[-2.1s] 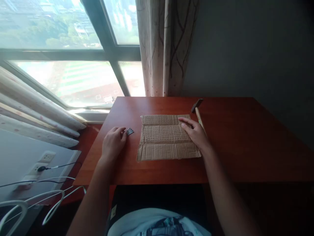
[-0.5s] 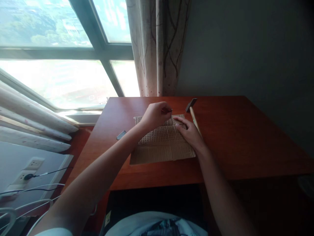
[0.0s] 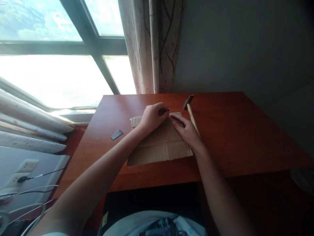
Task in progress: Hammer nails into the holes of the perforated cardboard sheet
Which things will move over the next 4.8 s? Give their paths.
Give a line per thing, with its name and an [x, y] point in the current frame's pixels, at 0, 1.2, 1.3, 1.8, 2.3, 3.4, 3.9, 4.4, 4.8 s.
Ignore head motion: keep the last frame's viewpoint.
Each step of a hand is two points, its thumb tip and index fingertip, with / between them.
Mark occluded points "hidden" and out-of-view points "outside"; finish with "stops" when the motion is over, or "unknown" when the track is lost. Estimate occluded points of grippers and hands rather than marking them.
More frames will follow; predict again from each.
wooden-handled hammer: [190, 112] [190, 112] [190, 112] [190, 112] [190, 112] [196, 104] [194, 104] [191, 107] [189, 109]
right hand: [173, 122]/[169, 115] [173, 122]/[169, 115] [173, 122]/[169, 115] [173, 122]/[169, 115] [173, 122]/[169, 115] [200, 112]/[201, 118] [201, 114]/[208, 122] [200, 116]/[204, 122] [197, 118]/[201, 123]

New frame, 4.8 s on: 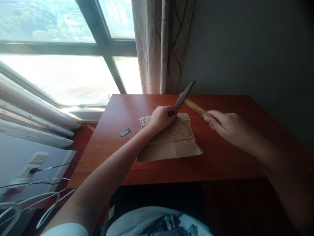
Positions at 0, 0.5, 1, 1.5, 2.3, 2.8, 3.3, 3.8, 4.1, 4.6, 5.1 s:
wooden-handled hammer: [197, 109] [197, 109] [201, 107] [199, 108] [198, 109] [200, 109] [201, 109] [195, 115] [202, 109] [256, 106] [235, 106]
left hand: [174, 115]/[176, 115] [177, 129]/[179, 122] stops
right hand: [205, 118]/[208, 124] [205, 119]/[209, 124] [209, 116]/[213, 124] [206, 118]/[211, 125] [207, 119]/[212, 126] [208, 119]/[212, 125] [208, 119]/[209, 124] [204, 124]/[205, 128] [207, 121]/[209, 127] [229, 102]/[224, 116] [218, 104]/[213, 116]

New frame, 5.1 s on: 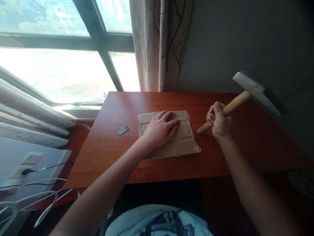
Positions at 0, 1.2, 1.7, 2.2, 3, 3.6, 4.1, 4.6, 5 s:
wooden-handled hammer: [235, 104] [238, 102] [242, 104] [242, 105] [247, 106] [244, 105] [238, 104] stops
small steel nail: hidden hidden hidden hidden [123, 125] [176, 109] stops
left hand: [177, 127]/[180, 121] [132, 114]/[133, 109] unknown
right hand: [218, 102]/[213, 113] [224, 99]/[221, 112] [226, 100]/[223, 113] [225, 101]/[223, 114] [228, 102]/[225, 115] [226, 102]/[226, 116] [222, 102]/[220, 115] stops

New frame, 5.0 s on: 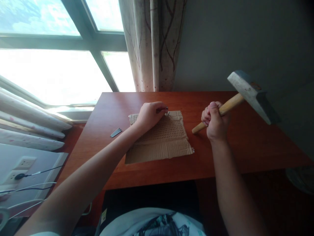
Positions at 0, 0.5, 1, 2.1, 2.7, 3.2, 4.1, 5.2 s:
wooden-handled hammer: [229, 104] [228, 104] [191, 109] [185, 109] [186, 110] [183, 111] [211, 96] [220, 101]
left hand: [166, 111]/[167, 112] [165, 112]/[167, 112] [166, 112]/[167, 113] [165, 113]/[167, 114] [167, 125]/[169, 121] stops
right hand: [212, 102]/[213, 116] [211, 102]/[212, 115] [186, 113]/[196, 119] [185, 114]/[195, 120] [185, 115]/[195, 122] [183, 116]/[191, 121] [198, 95]/[200, 109] [208, 96]/[204, 110]

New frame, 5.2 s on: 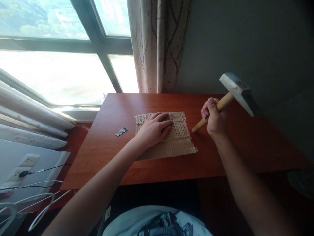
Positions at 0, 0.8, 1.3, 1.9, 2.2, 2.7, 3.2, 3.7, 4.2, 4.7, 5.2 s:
wooden-handled hammer: [223, 103] [227, 104] [226, 104] [238, 108] [240, 109] [231, 104] [226, 103] [225, 103] [225, 103] [222, 102] [191, 105]
small steel nail: hidden hidden hidden hidden [123, 126] [161, 110] [168, 111] [169, 112] stops
left hand: [170, 127]/[173, 123] [135, 116]/[137, 111] [123, 128]/[123, 130] [122, 129]/[121, 130] [123, 127]/[122, 127] [159, 114]/[158, 113] [167, 111]/[167, 111] [168, 111]/[168, 111] [168, 112]/[170, 112] stops
right hand: [211, 98]/[207, 111] [213, 100]/[214, 117] [212, 100]/[213, 116] [225, 101]/[223, 119] [226, 102]/[223, 119] [217, 100]/[217, 115] [212, 99]/[213, 115] [211, 98]/[212, 114] [211, 98]/[213, 114] [208, 98]/[210, 114] [188, 109]/[198, 116]

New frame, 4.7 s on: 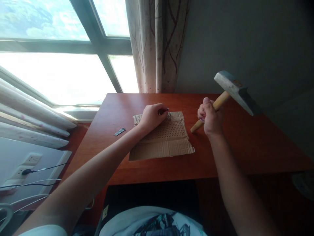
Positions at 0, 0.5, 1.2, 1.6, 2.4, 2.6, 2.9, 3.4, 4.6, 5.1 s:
wooden-handled hammer: [219, 102] [188, 104] [189, 102] [188, 106] [186, 106] [185, 107] [188, 105] [186, 108] [185, 108] [183, 110]
left hand: [166, 113]/[167, 113] [166, 113]/[168, 114] [166, 113]/[168, 114] [166, 113]/[168, 114] [166, 114]/[168, 114] [166, 114]/[168, 114] [166, 114]/[168, 114] [165, 116]/[168, 115] [165, 126]/[169, 121] [165, 126]/[169, 121]
right hand: [205, 97]/[208, 114] [185, 108]/[195, 115] [185, 107]/[197, 114] [186, 110]/[196, 116] [184, 110]/[194, 116] [184, 111]/[193, 117] [185, 110]/[192, 117] [184, 112]/[191, 119] [183, 111]/[190, 119] [182, 113]/[188, 120]

